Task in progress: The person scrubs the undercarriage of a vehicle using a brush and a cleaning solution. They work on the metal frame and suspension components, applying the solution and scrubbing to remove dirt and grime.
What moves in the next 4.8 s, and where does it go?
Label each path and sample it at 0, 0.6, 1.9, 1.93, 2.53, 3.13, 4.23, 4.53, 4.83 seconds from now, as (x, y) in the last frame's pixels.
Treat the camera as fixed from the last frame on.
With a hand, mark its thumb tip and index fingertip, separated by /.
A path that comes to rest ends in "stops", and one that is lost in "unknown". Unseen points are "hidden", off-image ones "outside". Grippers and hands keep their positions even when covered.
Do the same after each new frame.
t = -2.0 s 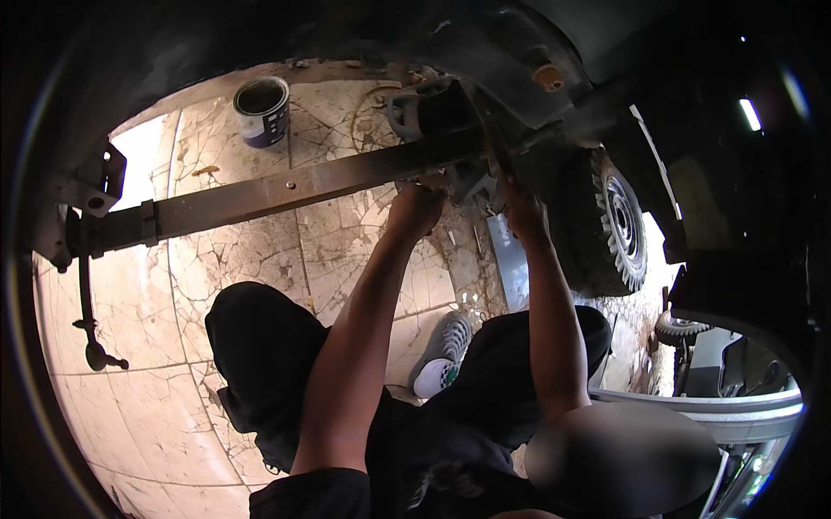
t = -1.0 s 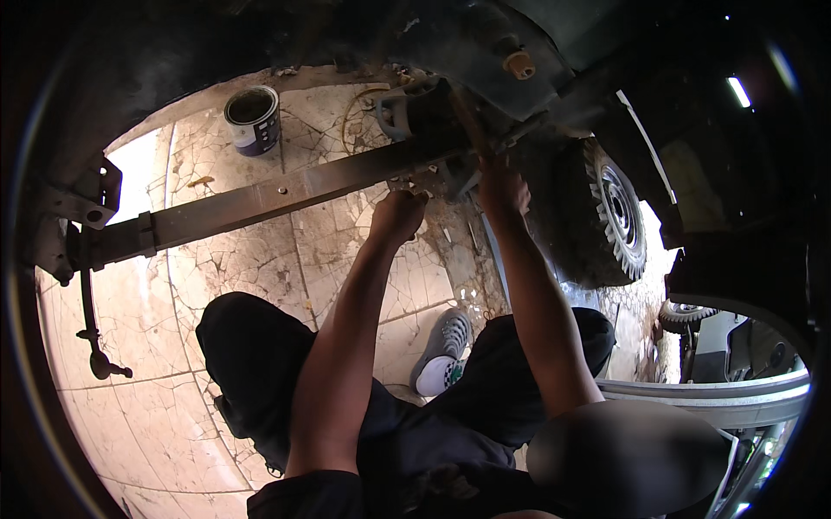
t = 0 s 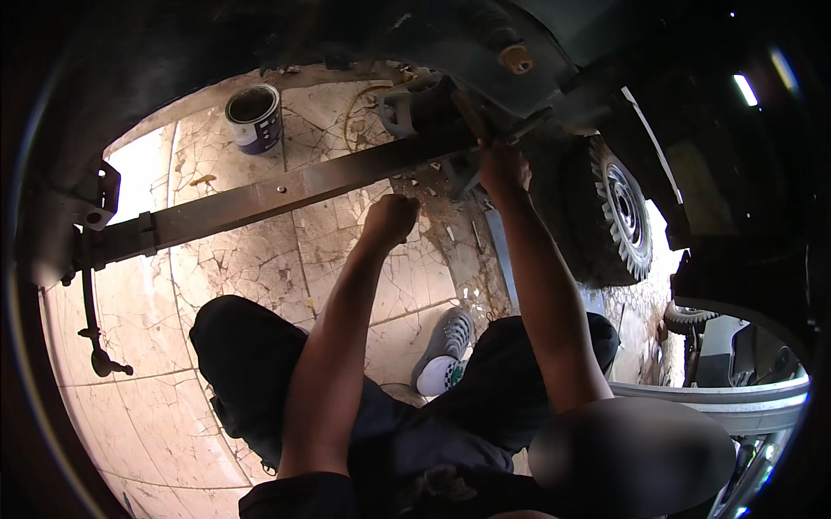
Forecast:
wooden-handled wire brush: (476, 125) (479, 128) (480, 152) (483, 158) (484, 158) (476, 147) (484, 153) (485, 134) (483, 156)
left hand: (413, 198)/(410, 222) (434, 196)/(420, 226) (419, 202)/(411, 222) (419, 201)/(410, 220) (442, 195)/(432, 211) (433, 170)/(435, 210) (462, 167)/(448, 169) (471, 171)/(470, 187) (478, 173)/(482, 193)
right hand: (482, 144)/(494, 147) (482, 142)/(496, 147) (482, 177)/(486, 178) (487, 181)/(490, 184) (482, 184)/(493, 194) (479, 166)/(491, 180) (484, 176)/(494, 177) (477, 164)/(487, 157) (479, 179)/(488, 182)

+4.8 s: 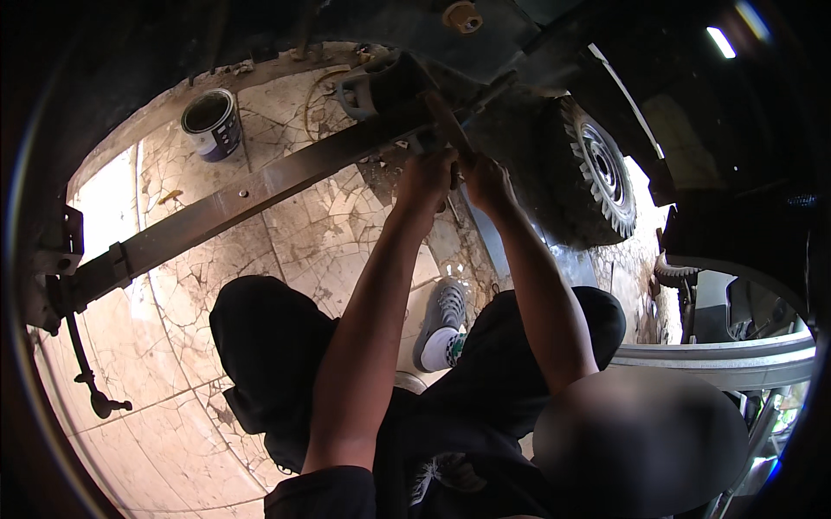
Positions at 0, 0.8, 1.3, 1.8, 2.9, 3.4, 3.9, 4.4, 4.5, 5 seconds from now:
wooden-handled wire brush: (453, 131) (453, 97) (451, 104) (472, 171) (448, 137) (451, 125) (452, 128) (442, 135) (433, 148) (419, 172)
left hand: (448, 149)/(455, 169) (464, 168)/(462, 191) (457, 166)/(458, 191) (441, 166)/(440, 175) (379, 161)/(385, 185) (380, 164)/(376, 186) (379, 183)/(374, 208) (373, 181)/(368, 207) (370, 181)/(363, 206) (356, 181)/(350, 207)
right hand: (451, 155)/(462, 157) (452, 121)/(458, 119) (452, 126)/(465, 128) (470, 196)/(476, 212) (430, 156)/(436, 157) (426, 148)/(433, 150) (424, 152)/(430, 152) (422, 155)/(426, 154) (409, 163)/(413, 161) (402, 187)/(403, 189)

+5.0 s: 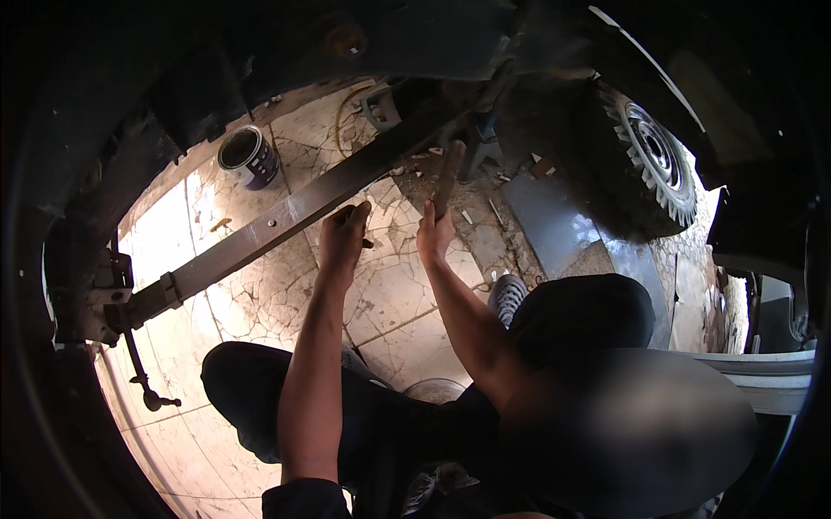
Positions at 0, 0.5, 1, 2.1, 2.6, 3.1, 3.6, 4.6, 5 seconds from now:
wooden-handled wire brush: (447, 179) (437, 156) (457, 146) (457, 147) (462, 131) (470, 124) (451, 135) (446, 141) (442, 98)
left hand: (369, 202)/(366, 228) (368, 202)/(366, 219) (366, 194)/(365, 209) (372, 187)/(372, 210) (365, 182)/(365, 208) (372, 182)/(373, 208) (379, 189)/(382, 206) (383, 177)/(385, 204) (370, 183)/(374, 205)
right hand: (431, 197)/(434, 198) (417, 173)/(421, 172) (434, 167)/(441, 165) (443, 162)/(452, 159) (443, 154)/(449, 154) (444, 150)/(449, 148) (430, 160)/(432, 166) (450, 180)/(462, 178) (445, 116)/(460, 116)

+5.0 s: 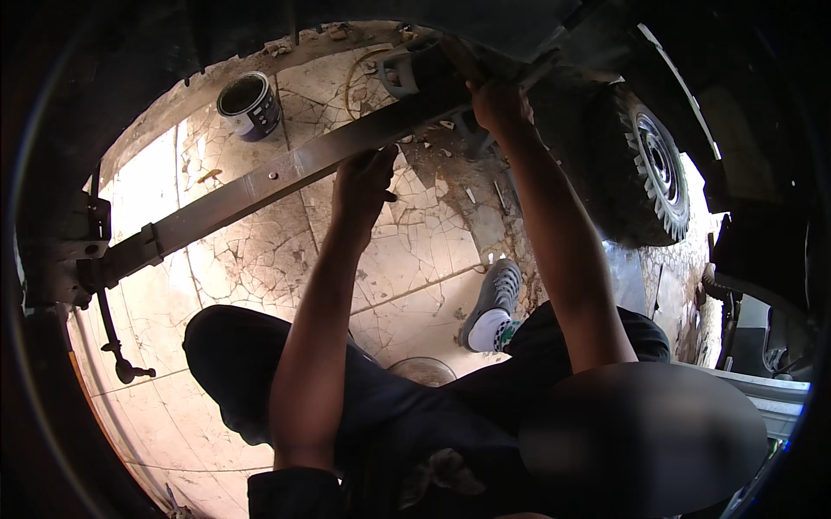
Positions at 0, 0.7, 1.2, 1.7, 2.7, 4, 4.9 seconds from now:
wooden-handled wire brush: (470, 71) (474, 87) (478, 74) (481, 67) (489, 110) (349, 156) (388, 108)
left hand: (392, 144)/(392, 168) (415, 140)/(413, 164) (401, 137)/(403, 161) (430, 145)/(428, 166) (453, 162)/(444, 190) (375, 172)/(347, 178) (384, 120)/(370, 119)
right hand: (471, 89)/(484, 92) (481, 111)/(490, 112) (473, 78)/(481, 91) (475, 91)/(483, 86) (496, 131)/(514, 128) (361, 221)/(371, 191) (475, 205)/(467, 193)

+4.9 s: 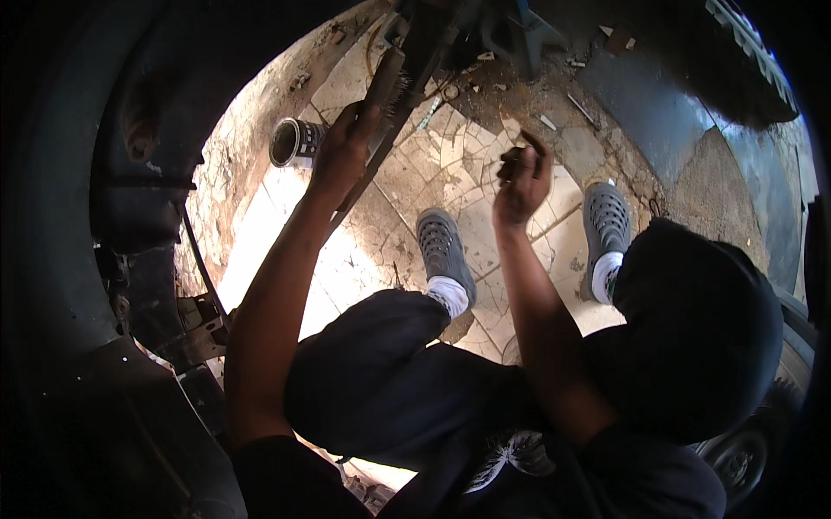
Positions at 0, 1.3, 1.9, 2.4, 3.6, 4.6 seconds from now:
wooden-handled wire brush: (377, 99) (385, 71) (379, 61) (403, 56) (408, 73) (424, 163)
left hand: (374, 115)/(373, 116) (387, 88)/(367, 67) (390, 63)/(371, 79) (404, 21)/(401, 45) (416, 60)/(402, 72) (430, 139)/(432, 158)
right hand: (530, 146)/(520, 134) (557, 123)/(552, 109) (569, 120)/(570, 107) (567, 118)/(559, 109) (527, 131)/(541, 116) (470, 143)/(473, 139)

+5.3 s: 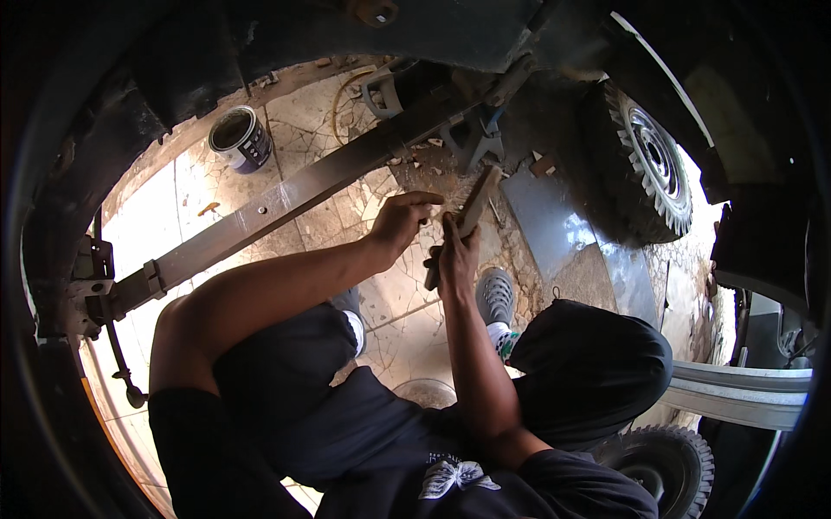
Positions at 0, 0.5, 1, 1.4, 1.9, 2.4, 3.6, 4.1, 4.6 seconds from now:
wooden-handled wire brush: (467, 218) (424, 165) (404, 190) (405, 187) (467, 125) (491, 113) (451, 104) stops
left hand: (431, 209)/(445, 204) (360, 190)/(374, 189) (340, 184)/(352, 182) (325, 173)/(337, 172) (331, 181)/(344, 178) (372, 192)/(384, 190) (380, 190)/(392, 189) (368, 190)/(379, 190) (391, 192)/(390, 181)
right hand: (452, 214)/(457, 220) (429, 150)/(424, 155) (411, 172)/(401, 180) (404, 178)/(399, 179) (447, 155)/(474, 114) (491, 152)/(499, 143) (459, 126)/(478, 119) (463, 120)/(483, 113) (454, 121)/(477, 118)

